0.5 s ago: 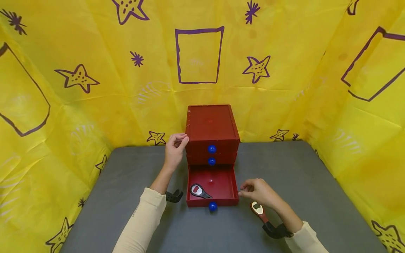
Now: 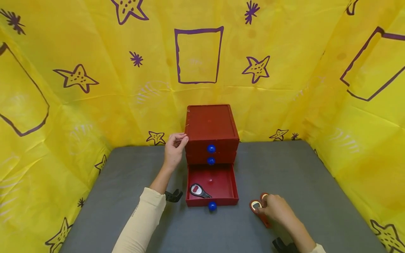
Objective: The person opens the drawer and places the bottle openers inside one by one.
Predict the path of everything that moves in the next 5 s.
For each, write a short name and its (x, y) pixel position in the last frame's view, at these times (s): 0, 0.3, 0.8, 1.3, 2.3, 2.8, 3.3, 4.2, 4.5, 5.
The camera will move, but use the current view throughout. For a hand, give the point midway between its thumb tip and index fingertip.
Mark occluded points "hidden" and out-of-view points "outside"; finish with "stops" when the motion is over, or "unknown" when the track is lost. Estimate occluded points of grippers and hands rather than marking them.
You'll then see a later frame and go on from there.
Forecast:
red bottle opener: (259, 211) (259, 210) (258, 207) (251, 194) (209, 180) stops
right hand: (260, 213) (264, 224) (264, 218) (253, 203) (211, 186) (208, 184) (229, 178) (279, 203) (279, 206) (276, 209)

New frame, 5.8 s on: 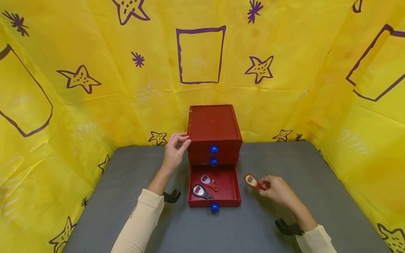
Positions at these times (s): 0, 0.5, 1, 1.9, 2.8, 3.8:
red bottle opener: (256, 183) (239, 175) (225, 177) (222, 179) stops
right hand: (260, 191) (243, 182) (228, 184) (224, 183) (227, 214) (209, 208)

